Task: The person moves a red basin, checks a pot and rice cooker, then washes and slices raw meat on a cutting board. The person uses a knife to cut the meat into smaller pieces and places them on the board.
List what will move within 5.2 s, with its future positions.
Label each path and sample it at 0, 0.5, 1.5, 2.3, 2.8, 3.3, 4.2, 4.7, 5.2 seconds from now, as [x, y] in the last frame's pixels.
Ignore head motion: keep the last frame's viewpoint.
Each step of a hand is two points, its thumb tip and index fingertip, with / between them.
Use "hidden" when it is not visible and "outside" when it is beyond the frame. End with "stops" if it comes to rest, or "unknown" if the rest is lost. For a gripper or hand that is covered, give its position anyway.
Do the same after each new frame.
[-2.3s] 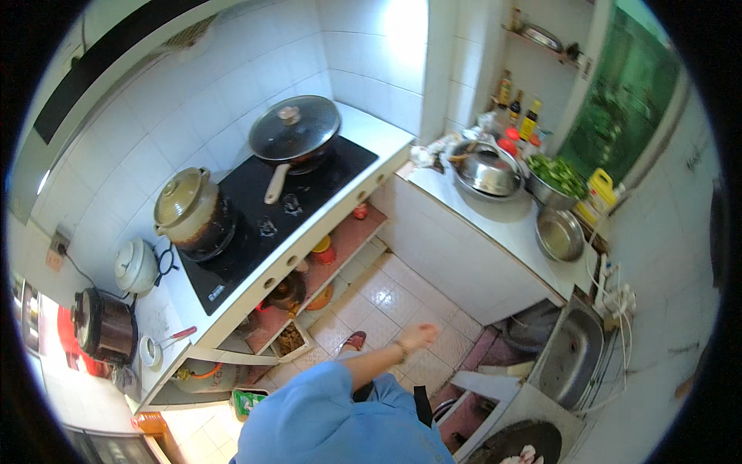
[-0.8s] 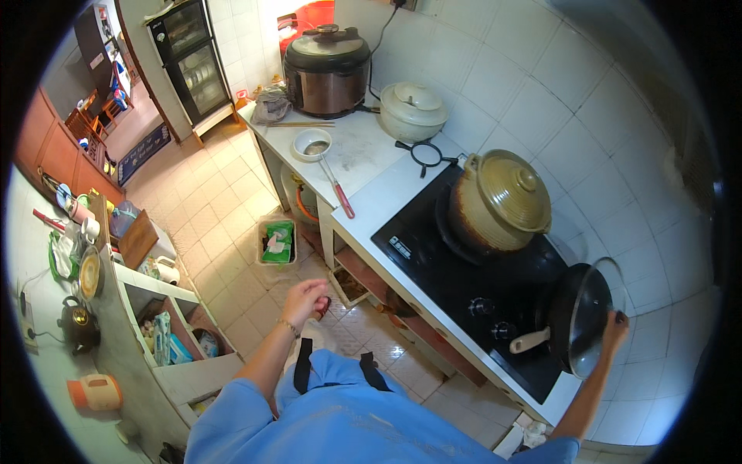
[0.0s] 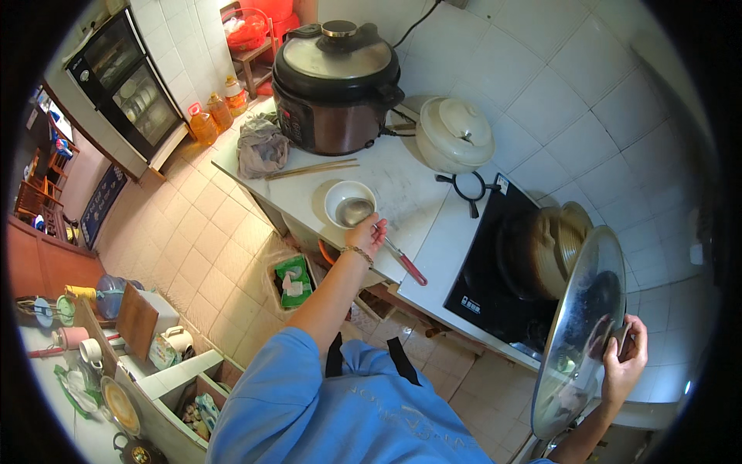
glass lid with knob: [580, 333] [517, 283] [495, 387] outside outside outside outside stops
black wok with beige handle: [603, 317] [603, 317] [603, 317] [603, 317] [603, 317] [603, 317] [603, 353] outside outside
small white bowl: [349, 204] [360, 167] hidden hidden hidden [473, 327] hidden hidden hidden
metal ladle with red handle: [388, 245] [404, 196] [427, 215] [427, 215] [427, 215] [427, 215] hidden hidden hidden
left hand: [376, 211]/[375, 217] [389, 176]/[389, 180] [386, 279]/[382, 287] [489, 443]/[485, 442] [466, 457]/[460, 454] [480, 422]/[465, 431] [575, 358]/[570, 357] outside outside
right hand: [613, 346]/[627, 319] [551, 300]/[568, 270] [499, 377]/[517, 367] outside outside/[214, 462] outside [474, 463]/[475, 462] outside outside

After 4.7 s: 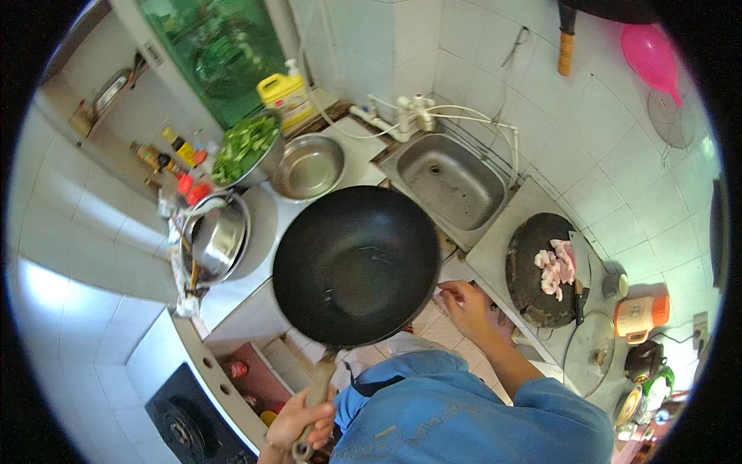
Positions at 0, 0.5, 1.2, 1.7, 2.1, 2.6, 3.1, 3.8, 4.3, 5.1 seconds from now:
black wok with beige handle: [356, 267] [450, 163] [442, 167] [444, 163] [441, 177] [439, 171] stops
yellowish dish sponge: hidden [430, 107] [430, 107] [430, 107] [427, 113] [435, 102] [452, 180] [462, 199] [453, 202] [442, 130]
left hand: [331, 403]/[329, 403] [435, 219]/[424, 225] [408, 204]/[401, 207] [421, 164]/[428, 171] [422, 179]/[424, 185] [439, 186]/[435, 186] [405, 215]/[401, 198] [409, 219]/[405, 202] [411, 221]/[406, 205] [413, 221]/[407, 208]
right hand: [445, 295]/[442, 288] [475, 203]/[477, 195] [415, 101]/[413, 110] [432, 170]/[425, 167] [419, 135]/[430, 130] [435, 123]/[433, 124] [446, 198]/[449, 194] [458, 224]/[455, 223] [449, 217]/[448, 218] [444, 139]/[449, 139]

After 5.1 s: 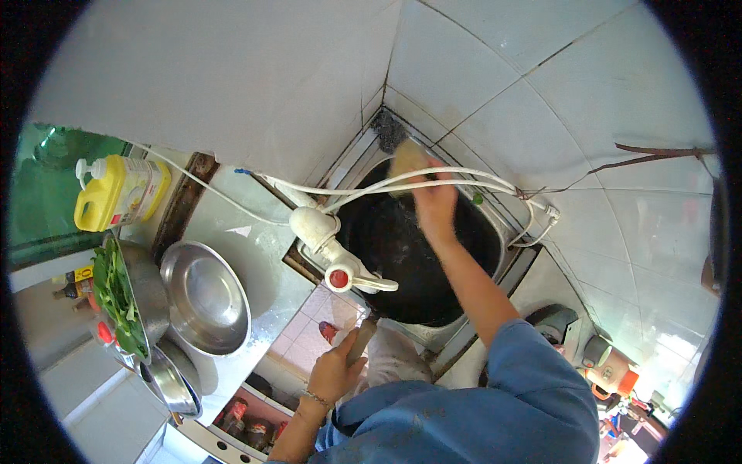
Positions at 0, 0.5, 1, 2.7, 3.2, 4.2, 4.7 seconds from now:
black wok with beige handle: [402, 249] [410, 256] [411, 294] outside outside outside outside
yellowish dish sponge: [407, 165] [375, 140] stops
left hand: [364, 360]/[355, 329] [365, 355]/[349, 335] [382, 351]/[378, 350] outside outside outside [259, 461]/[263, 460]
right hand: [411, 175]/[419, 165] [409, 221]/[402, 201] [405, 364]/[409, 343] outside/[354, 457] [318, 418]/[307, 408] [343, 427]/[337, 417] [390, 417]/[391, 403]

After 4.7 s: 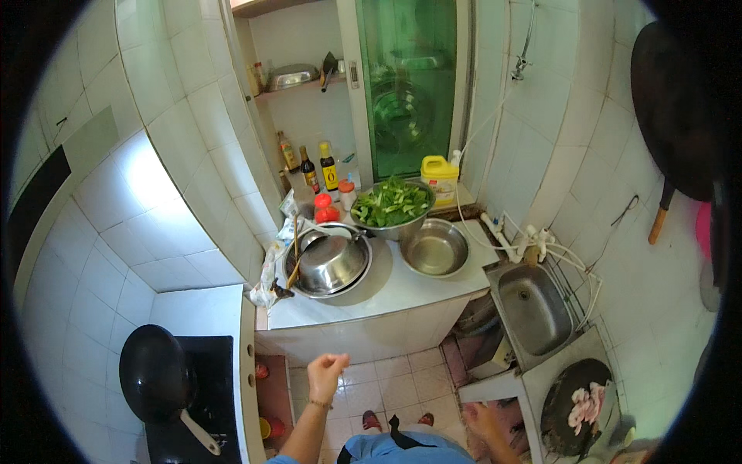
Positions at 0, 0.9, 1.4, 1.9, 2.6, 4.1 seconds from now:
wooden spatula: [321, 77] [321, 71] [321, 61] [410, 142] [586, 435] [591, 435]
left hand: [344, 356]/[346, 361] [319, 83]/[314, 95] [317, 76]/[318, 81] [325, 144]/[325, 132] [522, 429]/[538, 415] [564, 411]/[577, 406]
right hand: [463, 414]/[468, 405] [472, 375]/[473, 378] [454, 368]/[464, 369] [437, 315]/[448, 309] outside outside

